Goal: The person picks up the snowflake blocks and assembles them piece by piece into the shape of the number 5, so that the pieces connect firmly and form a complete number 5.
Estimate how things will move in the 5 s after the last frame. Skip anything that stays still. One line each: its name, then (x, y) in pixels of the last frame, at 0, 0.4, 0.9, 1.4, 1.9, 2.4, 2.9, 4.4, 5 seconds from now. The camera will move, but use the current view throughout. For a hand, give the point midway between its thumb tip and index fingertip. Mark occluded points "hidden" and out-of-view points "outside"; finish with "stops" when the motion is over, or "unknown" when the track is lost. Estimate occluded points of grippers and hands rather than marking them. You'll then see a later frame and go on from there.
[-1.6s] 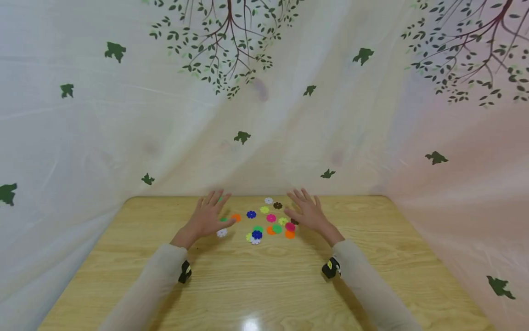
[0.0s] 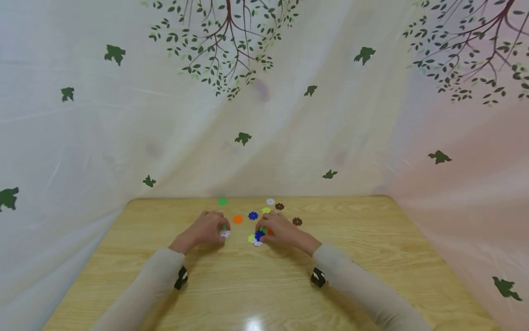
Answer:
white snowflake block: (225, 234) (227, 234) (231, 234) (234, 223) (246, 207) (251, 202) (253, 205) stops
blue snowflake block: (260, 235) (261, 237) (260, 238) (262, 226) (264, 207) (263, 201) (262, 202) (262, 204) (259, 207)
left hand: (226, 236) (229, 237) (234, 235) (235, 222) (245, 204) (251, 201) (253, 202) (256, 204) (254, 206)
right hand: (258, 236) (261, 237) (262, 236) (263, 224) (266, 205) (267, 199) (267, 201) (265, 204) (262, 207)

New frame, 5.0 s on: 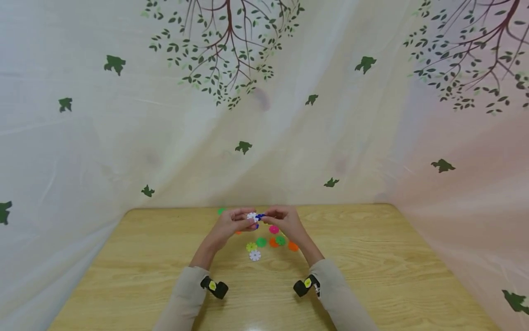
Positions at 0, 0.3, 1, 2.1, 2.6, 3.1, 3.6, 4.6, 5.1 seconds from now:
white snowflake block: (252, 217) (246, 215) (244, 216) (243, 216) (244, 216) (246, 216) (246, 217) (245, 219) (241, 218)
white snowflake block: (255, 256) (255, 256) (254, 255) (267, 230) (264, 217) (264, 216) (263, 216) (261, 218) (257, 218)
right hand: (263, 217) (261, 223) (256, 254) (266, 229) (265, 214) (266, 215) (264, 213) (262, 215) (259, 216)

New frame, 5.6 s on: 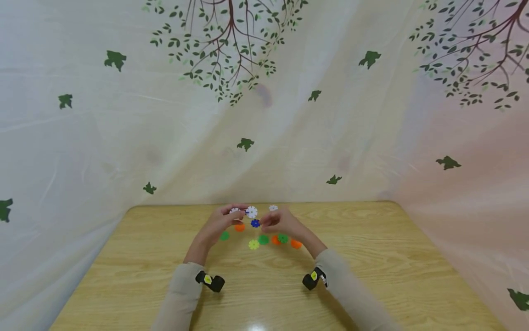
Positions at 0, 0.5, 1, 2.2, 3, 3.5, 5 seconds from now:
green snowflake block: (264, 240) (262, 240) (262, 239) (261, 218) (261, 215) (261, 215) (256, 218)
right hand: (262, 227) (262, 237) (261, 240) (263, 217) (265, 214) (264, 214) (257, 217)

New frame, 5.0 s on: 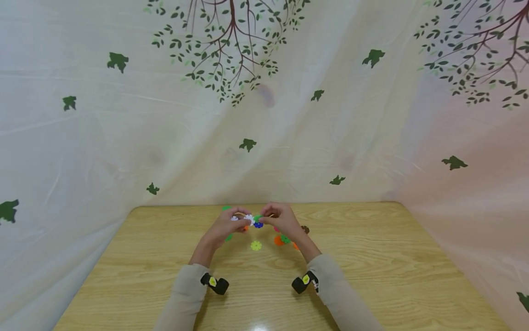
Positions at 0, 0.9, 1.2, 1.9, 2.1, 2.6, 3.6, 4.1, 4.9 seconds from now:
yellow snowflake block: (256, 246) (256, 246) (256, 246) (256, 246) (256, 246) (256, 246) (255, 245) (256, 244) (258, 223)
right hand: (260, 218) (262, 217) (262, 217) (262, 217) (262, 217) (262, 219) (255, 245) (255, 246) (259, 222)

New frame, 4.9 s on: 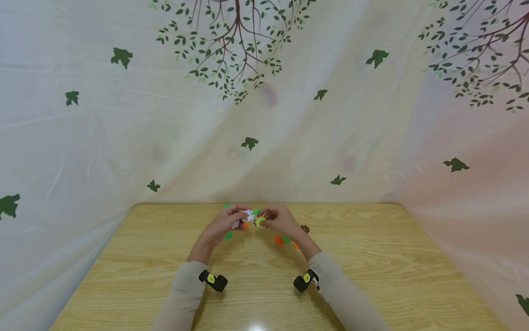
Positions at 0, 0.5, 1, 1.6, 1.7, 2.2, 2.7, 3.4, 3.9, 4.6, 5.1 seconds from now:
white snowflake block: (236, 224) (235, 226) (235, 225) (235, 226) (235, 226) hidden hidden hidden hidden (236, 235) (238, 237)
yellow snowflake block: (259, 222) (266, 205) (265, 206) (264, 210) (264, 211) (263, 213) (263, 213) (262, 212) (261, 212) (260, 210) (258, 207)
right hand: (260, 220) (266, 202) (265, 203) (264, 207) (264, 208) (263, 211) (263, 209) (263, 208) (262, 208) (261, 207) (260, 204)

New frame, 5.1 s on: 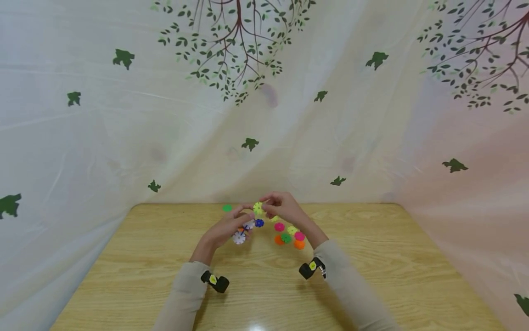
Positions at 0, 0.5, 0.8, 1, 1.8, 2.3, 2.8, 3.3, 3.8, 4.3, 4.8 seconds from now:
blue snowflake block: (245, 231) (241, 226) (242, 225) (242, 225) (240, 223) (241, 224) (240, 221) (237, 219) (237, 219) (239, 220) (242, 221)
white snowflake block: (250, 224) (245, 218) (245, 217) (245, 217) (244, 216) (246, 217) (243, 214) (239, 212) (240, 212) (241, 212) (245, 214)
green snowflake block: hidden (249, 209) (248, 208) (248, 208) (247, 207) (249, 208) (246, 205) (240, 202) (241, 202) (243, 203) (246, 204)
yellow snowflake block: (259, 208) (252, 201) (250, 200) (250, 200) (250, 199) (252, 200) (248, 196) (241, 193) (241, 194) (243, 195) (248, 196)
orange snowflake block: (299, 245) (299, 245) (299, 245) (299, 245) (300, 245) (300, 246) (288, 246) (256, 229) (247, 227) stops
left hand: (255, 212) (249, 206) (248, 206) (247, 206) (247, 205) (248, 206) (245, 202) (239, 200) (239, 200) (241, 200) (245, 202)
right hand: (261, 205) (277, 219) (290, 231) (298, 239) (300, 245) (300, 246) (288, 241) (258, 228) (249, 227) stops

